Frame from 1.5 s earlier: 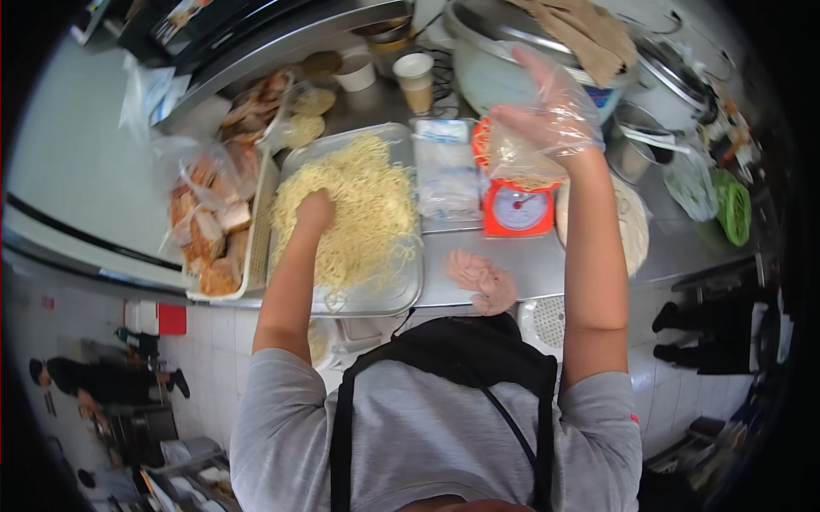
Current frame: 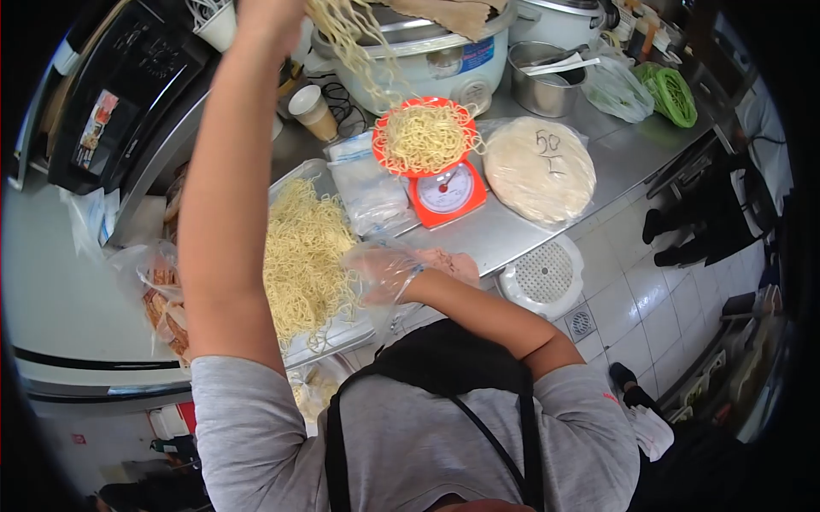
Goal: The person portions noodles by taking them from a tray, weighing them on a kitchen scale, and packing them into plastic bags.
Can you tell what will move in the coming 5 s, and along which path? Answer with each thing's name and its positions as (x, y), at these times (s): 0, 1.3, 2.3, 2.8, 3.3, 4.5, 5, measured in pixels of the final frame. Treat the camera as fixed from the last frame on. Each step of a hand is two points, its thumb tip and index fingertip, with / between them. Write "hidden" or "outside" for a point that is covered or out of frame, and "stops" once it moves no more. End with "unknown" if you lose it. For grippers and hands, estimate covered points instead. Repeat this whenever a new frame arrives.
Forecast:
clear plastic bag: (381, 271) (357, 263) (317, 268) (365, 263) (537, 136) (439, 130) (450, 125)
portion of yellow noodles: (424, 136) (424, 136) (424, 136) (424, 136) (429, 134) (413, 136) (429, 152)
left hand: outside (277, 256)/(270, 250) (72, 135)/(78, 130) (333, 24)/(337, 18) (413, 100)/(406, 89) (397, 110)/(379, 100) (443, 124)/(439, 118)
right hand: (370, 295)/(350, 267) (337, 285)/(318, 252) (300, 266)/(306, 267) (349, 272)/(336, 259) (517, 146)/(510, 85) (424, 139)/(428, 121) (417, 134)/(413, 128)

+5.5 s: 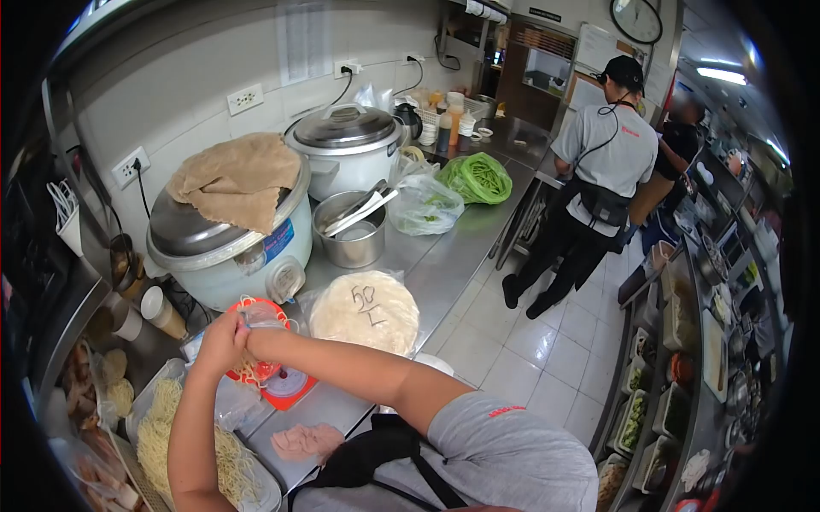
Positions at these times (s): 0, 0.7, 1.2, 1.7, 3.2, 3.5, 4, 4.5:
clear plastic bag: (256, 325) (235, 339) (244, 313) (238, 311) (181, 434) (180, 436) (187, 437) (141, 363)
portion of yellow noodles: (254, 358) (240, 359) (246, 325) (241, 321) (186, 440) (186, 443) (192, 444) (147, 369)
left hand: (245, 332)/(239, 326) (217, 332)/(212, 335) (237, 350)/(225, 347) (236, 347)/(234, 350) (143, 458)/(141, 462) (134, 457)/(132, 459) (131, 448)/(127, 449) (152, 501)/(148, 495)
right hand: (252, 358)/(248, 352) (244, 352)/(234, 345) (232, 318)/(226, 301) (225, 312)/(229, 293) (126, 435)/(133, 433) (167, 469)/(158, 449) (148, 460)/(122, 411) (102, 353)/(103, 354)

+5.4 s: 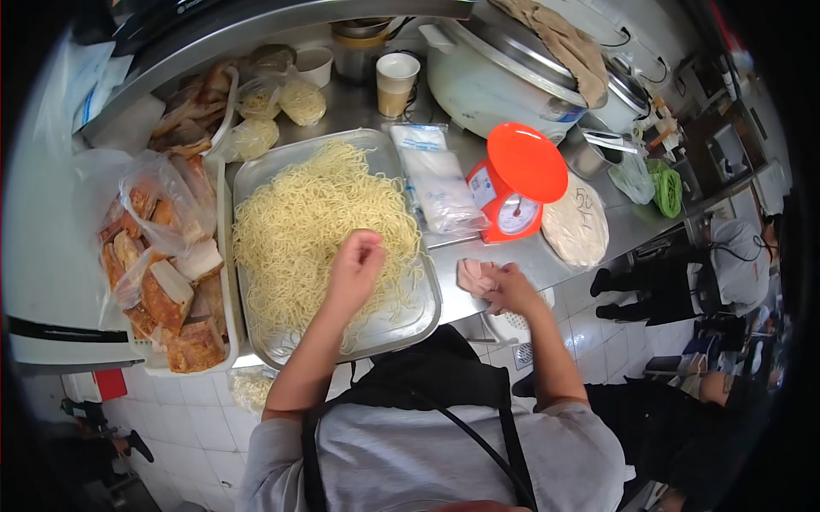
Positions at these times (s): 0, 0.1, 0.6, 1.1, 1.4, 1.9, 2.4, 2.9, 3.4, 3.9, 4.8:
clear plastic bag: hidden hidden (459, 205) (540, 257) (520, 252) (473, 257) (435, 262) (429, 256) (341, 295) (334, 242) hidden
portion of yellow noodles: hidden hidden hidden hidden hidden hidden hidden hidden hidden (309, 247) (362, 50)
pink cloth: (479, 279) (478, 274) (498, 269) stops
left hand: (383, 251)/(379, 241) (425, 248)/(422, 235) (452, 221)/(459, 206) (526, 247)/(515, 178) (514, 237)/(512, 234) (438, 241)/(422, 229) (426, 272)/(421, 261) (397, 275)/(390, 267) (379, 354)/(376, 347) (225, 352)/(226, 343) (309, 219)/(309, 215)
right hand: (489, 293)/(489, 272) (485, 285)/(488, 263) (457, 223)/(462, 217) (549, 226)/(549, 227) (550, 218)/(538, 198) (499, 251)/(493, 257) (446, 262)/(453, 266) (444, 305)/(437, 287) (330, 295)/(313, 260) (302, 252)/(292, 248) unknown

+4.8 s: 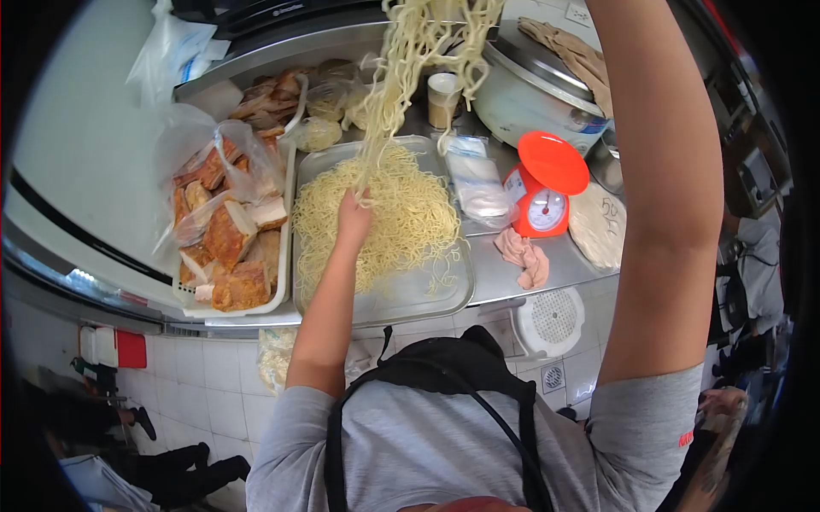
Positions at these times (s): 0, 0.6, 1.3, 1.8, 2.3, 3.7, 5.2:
clear plastic bag: hidden hidden (583, 144) (583, 149) (587, 153) (591, 265) (455, 264)
portion of yellow noodles: (420, 51) (582, 29) (543, 155) (542, 159) (541, 158) (555, 160) (555, 160)
left hand: (366, 194)/(366, 193) (323, 240)/(318, 230) (370, 255)/(345, 225) (411, 153)/(401, 140) (409, 179)/(407, 179) (427, 191)/(426, 179) (380, 231)/(368, 205)
right hand: outside outside (570, 143)/(560, 121) (573, 167)/(561, 128) (573, 162)/(565, 137) (574, 260)/(574, 247) (434, 254)/(439, 253)

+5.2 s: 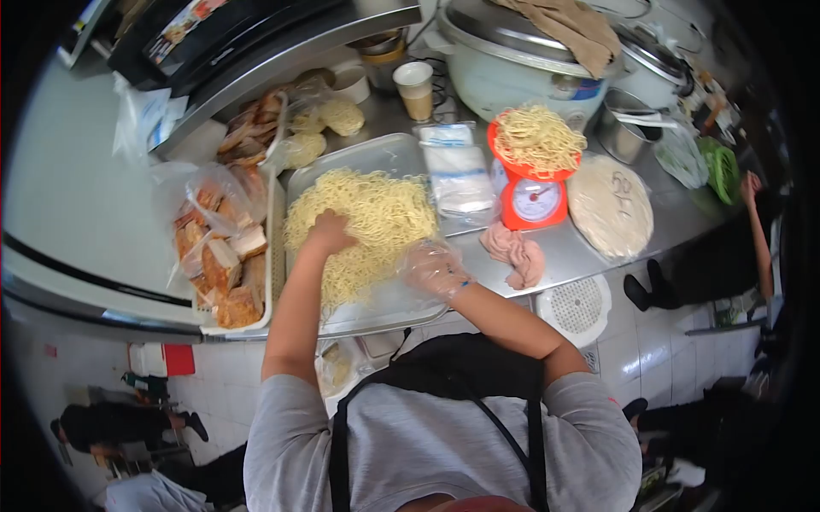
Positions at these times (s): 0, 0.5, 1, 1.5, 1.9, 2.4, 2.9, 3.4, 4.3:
clear plastic bag: (433, 269) (519, 259) (532, 256) (538, 258) (534, 259) (547, 256) (606, 226) (555, 150) (560, 153)
left hand: (355, 243)/(345, 217) (299, 142)/(296, 155) (312, 158)/(289, 153) (316, 32)/(303, 43) (537, 3)/(514, 5) (549, 107)/(528, 95) (541, 87)/(522, 76) (516, 99)/(529, 117) (563, 163)/(569, 143)
right hand: (409, 261)/(415, 259) (497, 244)/(499, 238) (507, 242)/(513, 247) (514, 247)/(519, 248) (518, 247)/(521, 246) (531, 246)/(532, 244) (573, 230)/(604, 168) (523, 156)/(541, 103) (526, 152)/(526, 124)

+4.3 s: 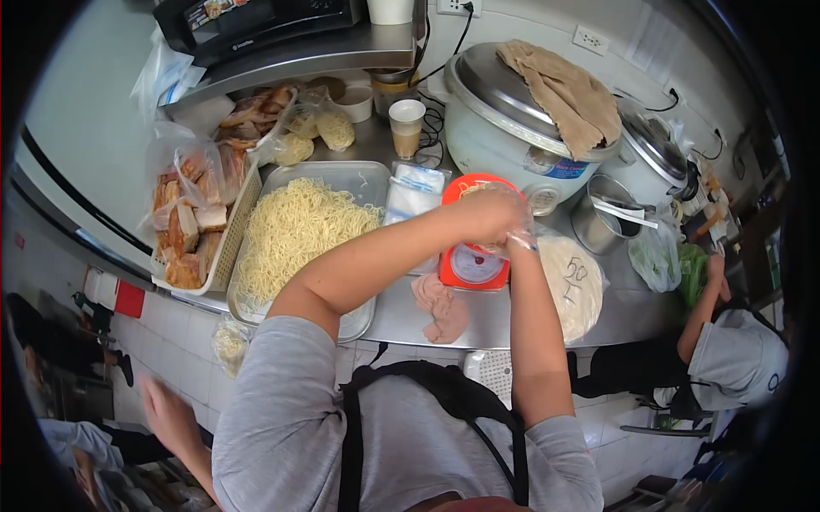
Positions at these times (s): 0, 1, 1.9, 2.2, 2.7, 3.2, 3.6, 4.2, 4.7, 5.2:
clear plastic bag: (506, 224) (494, 219) (479, 194) (474, 185) (411, 179) (329, 269) (324, 264) (314, 254) (347, 113) (352, 115)
portion of yellow noodles: (484, 205) (482, 224) (479, 198) (474, 184) (407, 172) (334, 283) (328, 280) (315, 268) (351, 120) (352, 121)
left hand: (503, 235)/(516, 217) (479, 193)/(467, 196) (462, 222)/(452, 215) (469, 215)/(465, 213) (435, 225)/(435, 228) (291, 245)/(292, 249) (282, 244)/(282, 249) (247, 251)/(247, 243) (234, 291)/(229, 280) (234, 318)/(227, 294)
right hand: (475, 215)/(486, 188) (490, 221)/(488, 203) (482, 238)/(515, 206) (468, 218)/(476, 217) (400, 182)/(398, 179) (297, 237)/(309, 239) (334, 241)/(348, 236) (310, 239)/(318, 240) (344, 94)/(357, 92) (347, 202)/(363, 191)

